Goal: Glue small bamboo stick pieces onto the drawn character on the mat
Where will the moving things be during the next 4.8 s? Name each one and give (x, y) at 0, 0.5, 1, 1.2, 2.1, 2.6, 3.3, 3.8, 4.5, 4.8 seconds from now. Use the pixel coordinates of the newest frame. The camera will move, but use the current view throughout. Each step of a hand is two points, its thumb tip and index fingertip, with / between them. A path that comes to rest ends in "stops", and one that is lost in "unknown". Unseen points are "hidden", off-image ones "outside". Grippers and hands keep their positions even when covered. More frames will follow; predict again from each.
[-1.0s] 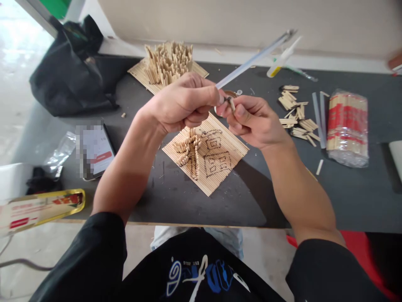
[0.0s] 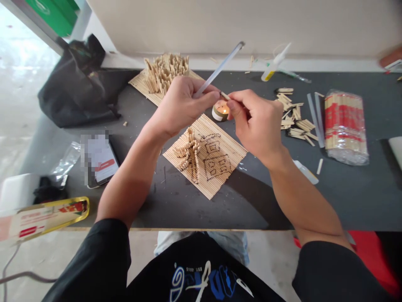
translucent hot glue stick: (218, 70) (227, 66) (230, 64) (229, 60) (194, 87) (207, 103) (215, 105) stops
short bamboo stick piece: (225, 97) (224, 102) (227, 103) (228, 107) (247, 96) (246, 96) (235, 102) stops
left hand: (224, 96)/(226, 104) (218, 103)/(220, 108) (223, 101)/(223, 109) (220, 100)/(221, 104) (192, 95)/(188, 107) (196, 105)/(197, 106) (208, 105)/(208, 107) (211, 107)/(211, 108) (213, 104)/(209, 106) (211, 106)/(209, 108)
right hand: (230, 102)/(224, 106) (227, 104)/(218, 111) (227, 105)/(222, 117) (230, 109)/(225, 121) (242, 98)/(248, 97) (242, 98)/(240, 96) (241, 94)/(237, 99) (239, 96)/(237, 101) stops

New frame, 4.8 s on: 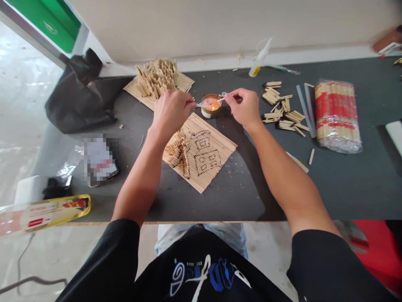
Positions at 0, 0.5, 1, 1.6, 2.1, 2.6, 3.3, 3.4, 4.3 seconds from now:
translucent hot glue stick: (201, 105) (200, 104) (201, 105) (195, 99) (196, 99) (196, 100) (194, 103) (194, 103) (199, 98)
left hand: (195, 105)/(196, 107) (194, 103)/(195, 106) (194, 104)/(196, 106) (187, 98)/(189, 100) (189, 99)/(191, 100) (190, 101)/(193, 101) (194, 104)/(198, 104) (192, 104)/(196, 104) (193, 98)/(195, 102)

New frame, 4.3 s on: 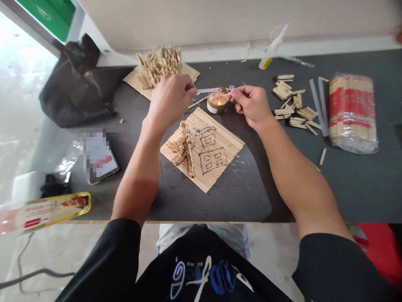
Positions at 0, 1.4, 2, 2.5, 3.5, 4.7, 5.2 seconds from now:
translucent hot glue stick: (207, 91) (203, 93) (164, 102) (158, 102) (163, 102) (162, 105) (162, 106)
short bamboo stick piece: (227, 94) (228, 95) (188, 145) (182, 155) (181, 155) hidden (181, 156)
left hand: (201, 90)/(201, 95) (199, 96)/(202, 93) (156, 108)/(157, 112) (150, 114)/(155, 113) (154, 116)/(158, 113) (154, 116)/(159, 114) (154, 113)/(158, 115)
right hand: (232, 89)/(231, 96) (230, 94)/(232, 94) (199, 139)/(188, 143) (190, 150)/(185, 156) (189, 150)/(184, 156) unknown

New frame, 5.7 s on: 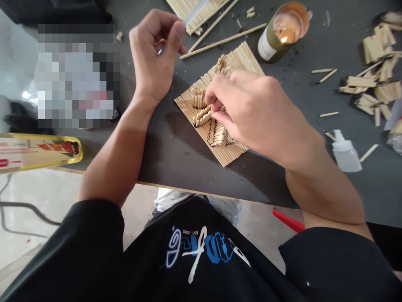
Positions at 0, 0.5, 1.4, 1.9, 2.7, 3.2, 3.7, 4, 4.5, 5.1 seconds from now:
translucent hot glue stick: (193, 13) (194, 15) (194, 14) (194, 14) (195, 14) (195, 14) (195, 14) (198, 9) (202, 6) (201, 6)
left hand: (184, 14)/(184, 33) (183, 16)/(182, 33) (181, 13)/(182, 32) (191, 20)/(189, 30) (188, 17)/(187, 32) (190, 20)/(184, 34) (192, 24)/(185, 33) (188, 24)/(183, 32) (188, 20)/(184, 32) (184, 26)/(183, 34)
right hand: (217, 110)/(206, 105) (216, 110)/(203, 103) (214, 111)/(205, 113) (216, 107)/(207, 113) (215, 106)/(203, 116) (217, 105)/(212, 112) (216, 102)/(212, 116) (213, 106)/(203, 120) (214, 107)/(208, 126) (284, 59)/(274, 56)

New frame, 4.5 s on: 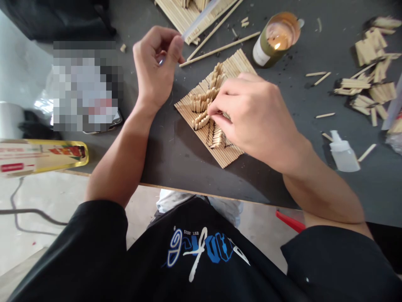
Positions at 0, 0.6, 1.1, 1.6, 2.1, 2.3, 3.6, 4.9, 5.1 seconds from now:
translucent hot glue stick: (198, 20) (197, 20) (198, 22) outside outside outside outside outside outside
short bamboo stick piece: (315, 74) (315, 74) (315, 74) (315, 74) (312, 82) (315, 80) (350, 21) (285, 95) (285, 95)
short bamboo stick piece: (322, 79) (322, 79) (322, 79) (322, 79) hidden hidden hidden (318, 86) (308, 88)
left hand: (185, 34)/(182, 43) (182, 38)/(181, 44) (176, 43)/(179, 46) outside outside outside outside outside outside
right hand: (211, 112)/(206, 130) (273, 69)/(264, 65) (310, 102)/(315, 92) (304, 99)/(306, 88) (314, 91)/(318, 78) (326, 88)/(317, 82) (359, 25)/(346, 34) (324, 89)/(328, 76) (310, 89)/(311, 90)

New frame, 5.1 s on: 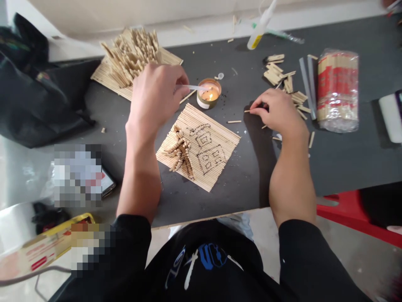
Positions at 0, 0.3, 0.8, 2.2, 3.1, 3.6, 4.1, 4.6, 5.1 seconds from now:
short bamboo stick piece: (249, 111) (242, 93) (240, 86) (242, 85) (244, 84) (244, 83) (244, 84) (244, 83) (243, 66)
left hand: (188, 88)/(195, 87) (191, 87)/(195, 81) (191, 87)/(197, 81) (186, 90)/(194, 88) (190, 90)/(199, 89) (192, 89)/(201, 88) (205, 104)/(203, 93) (193, 89)/(201, 88) (184, 78)/(189, 90)
right hand: (251, 111)/(251, 112) (244, 96)/(241, 85) (236, 93)/(237, 86) (243, 88)/(240, 78) (243, 86)/(242, 76) (244, 87)/(243, 78) (244, 88)/(242, 78) (245, 88)/(244, 78) (249, 64)/(252, 54)

